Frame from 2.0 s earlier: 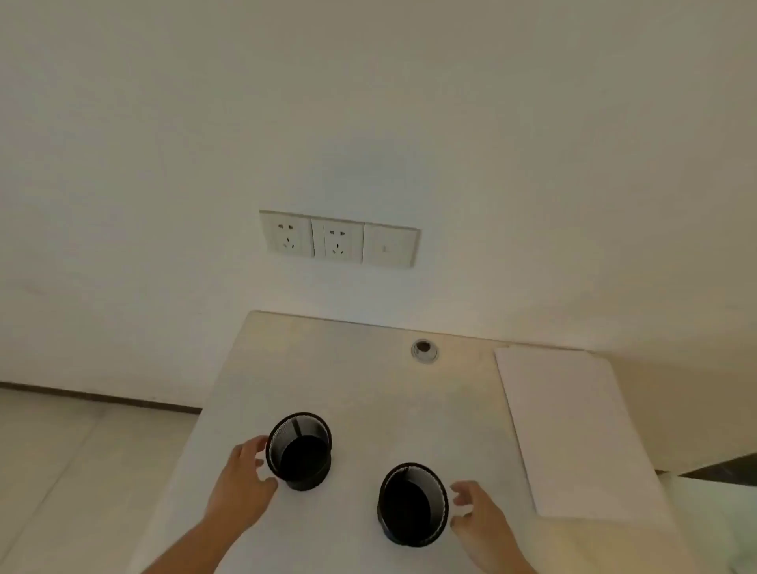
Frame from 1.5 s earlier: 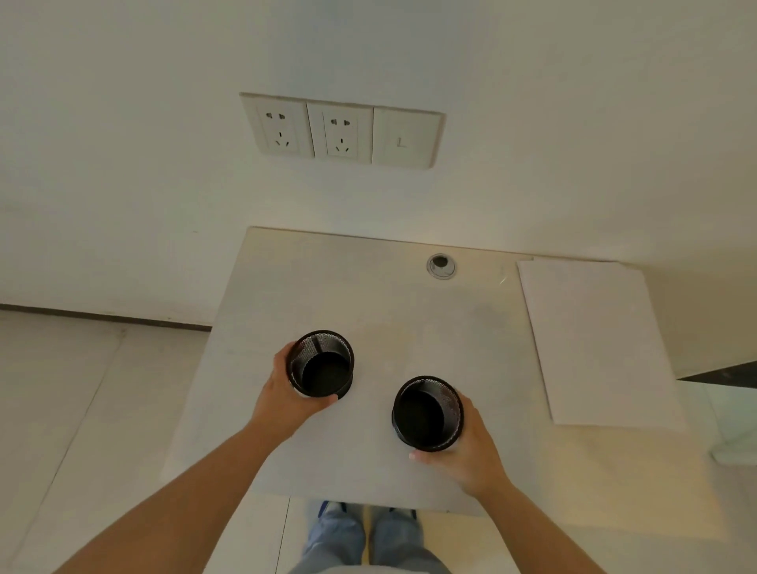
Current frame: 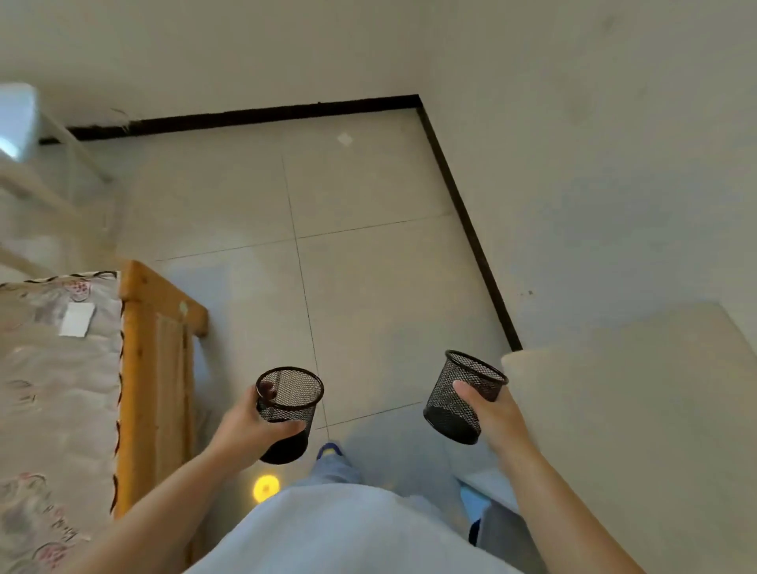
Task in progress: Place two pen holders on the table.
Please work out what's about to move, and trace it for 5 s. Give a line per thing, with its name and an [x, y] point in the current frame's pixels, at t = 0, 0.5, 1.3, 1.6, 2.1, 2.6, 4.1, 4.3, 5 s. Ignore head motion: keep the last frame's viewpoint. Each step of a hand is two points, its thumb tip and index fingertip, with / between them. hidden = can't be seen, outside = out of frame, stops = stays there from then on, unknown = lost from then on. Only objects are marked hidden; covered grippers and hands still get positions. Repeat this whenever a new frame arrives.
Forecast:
black mesh pen holder: [287, 413] [205, 278] [113, 117] [78, 42] outside outside outside outside outside
black mesh pen holder: [465, 396] [356, 267] [232, 92] [189, 40] outside outside outside outside outside
left hand: [303, 425]/[278, 389] [220, 273]/[190, 265] [124, 109]/[97, 112] [87, 34]/[62, 37] outside outside outside outside outside
right hand: [451, 384]/[461, 374] [337, 254]/[349, 248] [208, 71]/[228, 82] [168, 18]/[184, 29] outside outside outside outside outside

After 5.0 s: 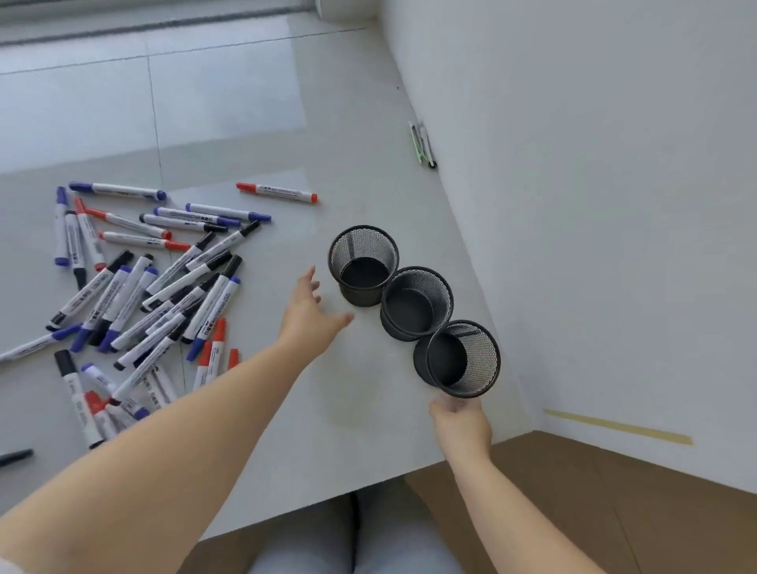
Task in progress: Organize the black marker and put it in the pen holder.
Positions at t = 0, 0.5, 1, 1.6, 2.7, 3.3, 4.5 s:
bunch of black markers: [12, 457] [12, 457] outside [10, 434] [97, 278] [93, 249] outside
bunch of black markers: [78, 398] [78, 398] [78, 398] [68, 403] [121, 270] [167, 186] [53, 216]
left hand: [353, 312]/[314, 269] [170, 413]/[170, 398] outside outside [84, 291]/[74, 296] [57, 255]/[68, 247] outside
right hand: [432, 402]/[443, 397] [277, 410]/[283, 409] [97, 426]/[99, 422] [62, 404]/[77, 399] [107, 283]/[110, 291] [172, 203]/[172, 211] [33, 226]/[44, 231]

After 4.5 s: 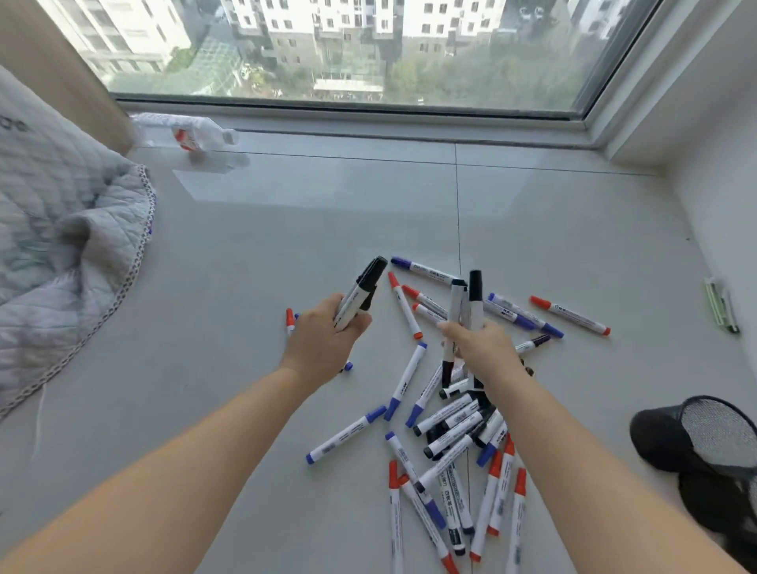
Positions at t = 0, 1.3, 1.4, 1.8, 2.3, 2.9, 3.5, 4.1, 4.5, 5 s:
bunch of black markers: [357, 296] [127, 457] [129, 458] [128, 480] stops
bunch of black markers: [464, 320] [189, 452] [184, 453] [183, 473] stops
bunch of black markers: hidden hidden hidden [448, 440] [448, 440] [464, 427] [417, 367] [342, 355] [412, 356] [483, 352]
bunch of black markers: [454, 503] [454, 503] [454, 503] [454, 503] [452, 506] [450, 509] [435, 456] [447, 429] [515, 384] [537, 342]
left hand: [364, 312]/[356, 321] [132, 473]/[141, 437] [140, 469]/[136, 436] [165, 468]/[158, 436] [343, 452]/[355, 438] [467, 435]/[453, 415] [415, 388]/[406, 393] [342, 371]/[342, 383] [401, 370]/[399, 382] [470, 358]/[455, 344]
right hand: [439, 321]/[444, 326] [179, 457]/[199, 419] [177, 458]/[193, 423] [227, 471]/[242, 442] [432, 511]/[431, 488] [459, 474]/[469, 464] [439, 471]/[454, 463] [451, 460]/[457, 460] [497, 389]/[499, 403] [515, 344]/[525, 352]

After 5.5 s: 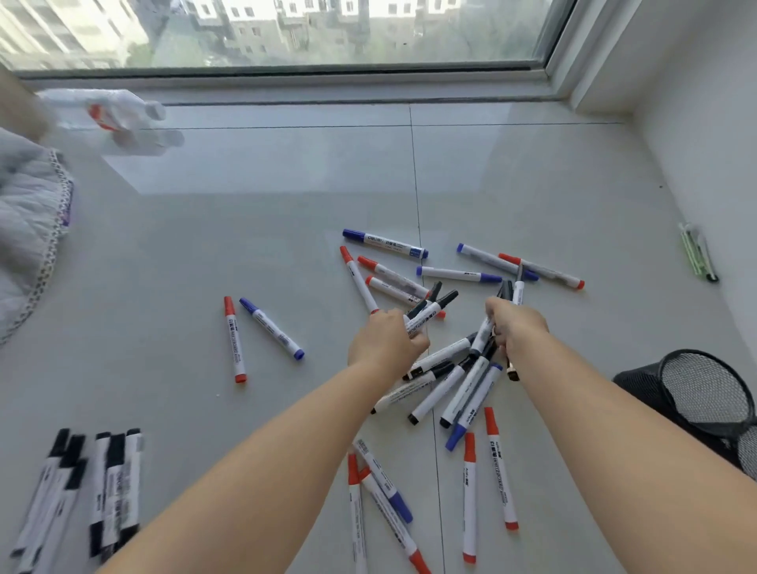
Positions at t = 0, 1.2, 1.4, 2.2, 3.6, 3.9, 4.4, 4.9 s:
bunch of black markers: [423, 312] [28, 487] [30, 490] [31, 500] stops
bunch of black markers: [505, 317] [155, 465] [152, 461] [149, 482] stops
bunch of black markers: [433, 365] [433, 365] [433, 365] [433, 365] [448, 347] [421, 326] [193, 386] outside
bunch of black markers: [455, 391] [455, 391] [455, 391] [455, 391] [461, 383] [451, 381] [252, 439] [181, 487]
red marker: [542, 271] hidden hidden [546, 154] stops
left hand: [414, 331]/[402, 333] [38, 495]/[16, 491] [50, 495]/[17, 470] [96, 466]/[83, 419] [414, 349]/[412, 351] [406, 351]/[395, 343] [186, 406]/[197, 406] outside
right hand: [484, 314]/[493, 319] [145, 479]/[183, 457] [147, 480]/[182, 434] [209, 487]/[230, 452] [471, 388]/[450, 379] [451, 388]/[451, 378] [229, 425]/[252, 409] [166, 456]/[204, 436]

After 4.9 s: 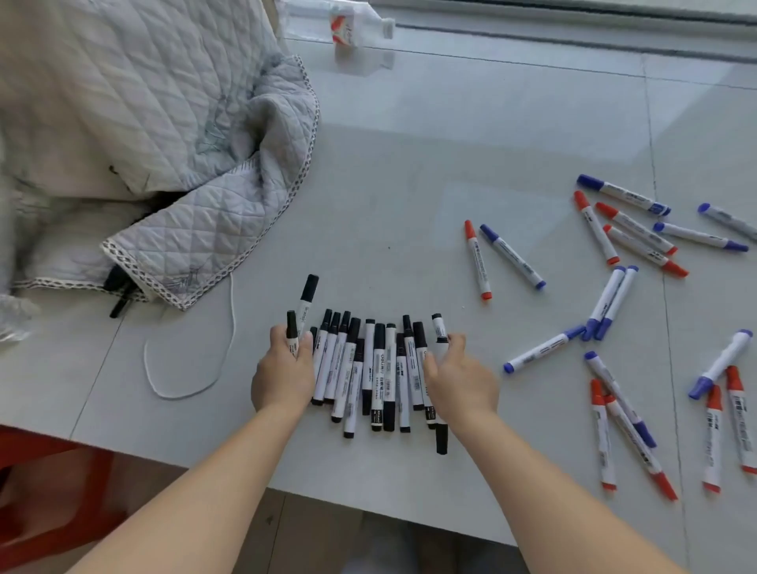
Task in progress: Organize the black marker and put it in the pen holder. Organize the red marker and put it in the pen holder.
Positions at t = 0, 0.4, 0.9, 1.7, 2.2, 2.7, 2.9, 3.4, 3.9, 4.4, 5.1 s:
bunch of black markers: [299, 317] [300, 335] [302, 334] hidden hidden hidden hidden hidden hidden hidden hidden
bunch of black markers: [441, 376] [447, 368] [438, 351] hidden hidden hidden hidden hidden hidden hidden hidden
bunch of red markers: [621, 239] [621, 239] [621, 239] [621, 239] [621, 239] [610, 228] [613, 225] [628, 216] [586, 211] [540, 245] [474, 246]
bunch of red markers: outside outside outside outside outside outside outside outside [684, 246] [633, 242] [648, 370]
left hand: [303, 333]/[289, 343] [302, 351]/[281, 348] [321, 364]/[291, 337] [584, 294]/[584, 263] [641, 244]/[615, 215] [622, 242]/[589, 222] [620, 235]/[591, 230] [639, 228]/[614, 228] [602, 216]/[581, 230] [550, 246]/[543, 268] [482, 262]/[468, 271]
right hand: [433, 347]/[452, 339] [433, 345]/[456, 333] [417, 359]/[453, 333] [728, 329]/[703, 333] [730, 287]/[710, 289] outside outside outside [664, 223]/[662, 221] [636, 249]/[639, 247] [635, 372]/[640, 387]

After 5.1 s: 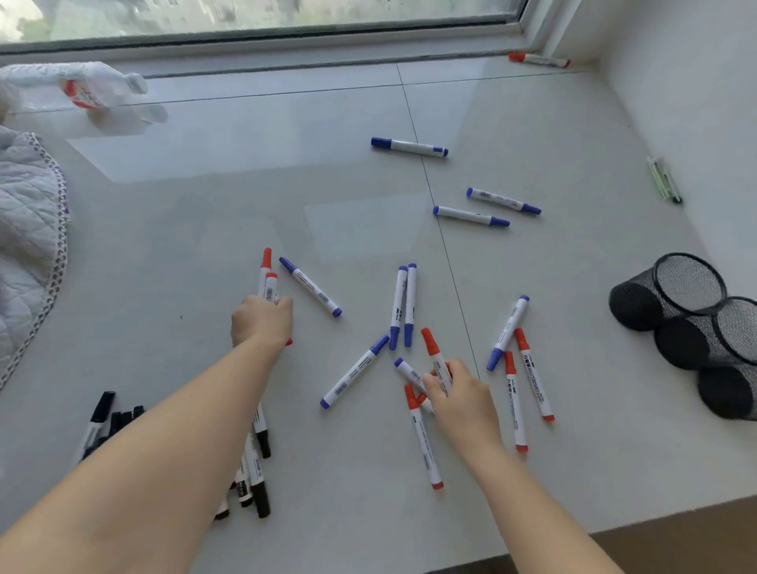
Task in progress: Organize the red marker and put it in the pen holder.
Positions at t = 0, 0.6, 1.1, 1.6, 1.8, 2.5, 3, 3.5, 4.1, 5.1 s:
bunch of red markers: [269, 288] [331, 451] [334, 469] [329, 454] [332, 457] [337, 467] stops
bunch of red markers: [439, 362] [376, 453] [360, 476] [358, 477] [361, 481] [365, 482] stops
bunch of red markers: [428, 433] [428, 433] [428, 433] [428, 433] [428, 433] [428, 433] [434, 430] [420, 427] [304, 457] [313, 508]
bunch of red markers: [525, 388] [525, 388] [525, 388] [525, 388] [525, 388] [525, 388] [521, 391] [527, 399] [428, 447] [398, 472]
left hand: [278, 302]/[269, 314] [338, 469]/[328, 480] [345, 470]/[315, 445] [340, 454]/[311, 430] [349, 446]/[317, 420] [445, 351]/[435, 333] [442, 406]/[387, 408] [431, 421]/[411, 423] [308, 439]/[299, 451] [344, 370]/[331, 342]
right hand: [427, 370]/[435, 382] [369, 465]/[383, 429] [364, 463]/[377, 428] [357, 462]/[366, 434] [369, 454]/[373, 430] [539, 346]/[536, 345] [522, 377]/[531, 378] [519, 400]/[532, 397] [415, 438]/[423, 446] [410, 415]/[416, 416]

